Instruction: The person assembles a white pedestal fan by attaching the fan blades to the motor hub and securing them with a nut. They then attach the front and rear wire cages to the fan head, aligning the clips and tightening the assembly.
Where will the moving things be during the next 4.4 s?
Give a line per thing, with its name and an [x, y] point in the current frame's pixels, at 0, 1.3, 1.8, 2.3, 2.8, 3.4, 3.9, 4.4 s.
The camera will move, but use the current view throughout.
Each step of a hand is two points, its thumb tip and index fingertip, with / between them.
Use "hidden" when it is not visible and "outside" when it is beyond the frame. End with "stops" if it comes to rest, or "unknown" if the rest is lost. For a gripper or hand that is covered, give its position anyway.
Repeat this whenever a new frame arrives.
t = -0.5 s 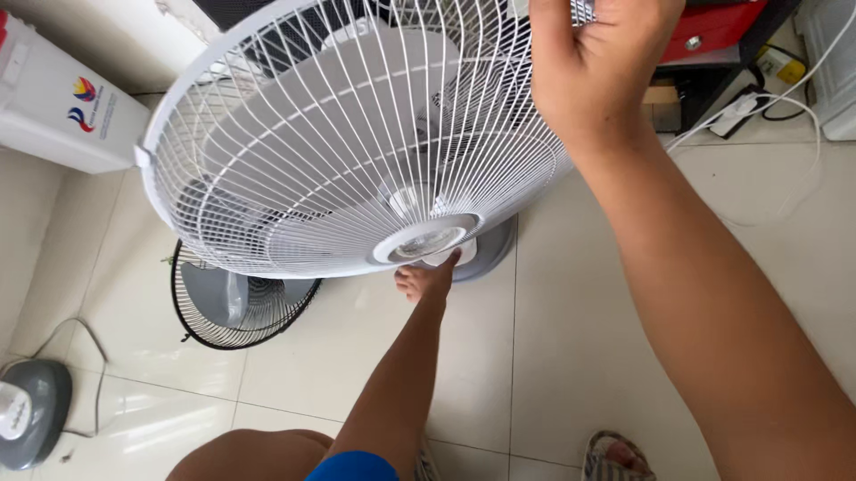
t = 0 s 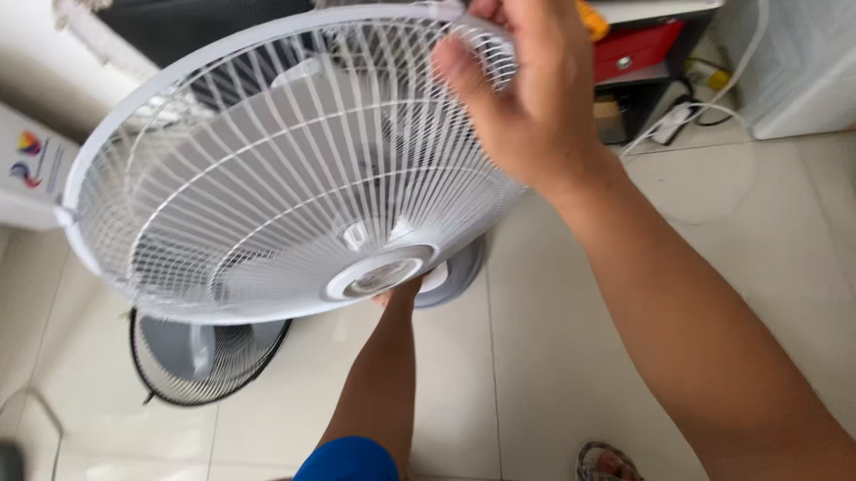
white pedestal fan with cage: [328, 174] [502, 211] [502, 211] hidden hidden hidden hidden hidden
fan stand with exposed motor, grey base and cord: [7, 461] [7, 461] [7, 461] [7, 461] outside outside [63, 470] outside
left hand: [400, 237]/[381, 255] [418, 319]/[405, 283] [285, 407]/[286, 364] [122, 425]/[79, 436] [162, 471]/[169, 464] [222, 454]/[225, 467] [303, 473]/outside outside
right hand: [409, 85]/[469, 20] [455, 321]/[462, 297] [407, 327]/[388, 331] unknown

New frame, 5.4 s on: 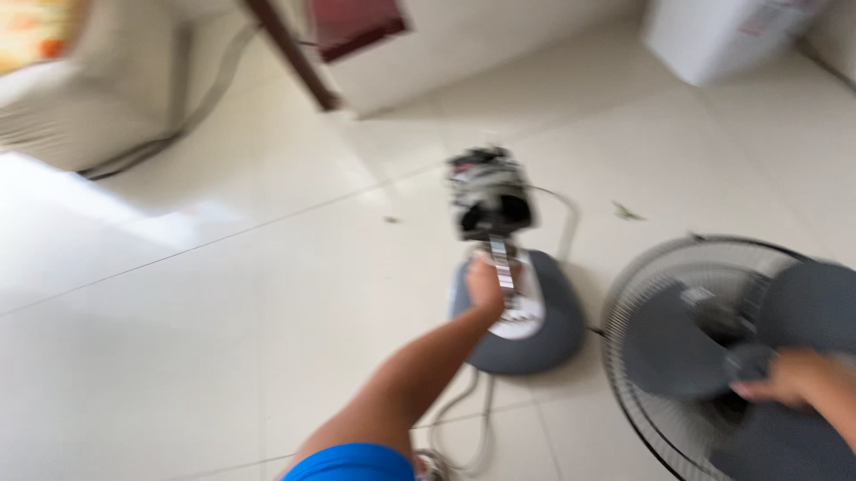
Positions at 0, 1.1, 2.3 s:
fan stand with exposed motor, grey base and cord: [503, 274] [467, 237] [478, 272]
grey three-blade fan propeller: [752, 363] outside [734, 266]
left hand: [491, 254]/[494, 258] [496, 248]/[480, 244] [507, 275]/[488, 270]
right hand: [716, 387]/[766, 380] outside [721, 307]/[708, 275]

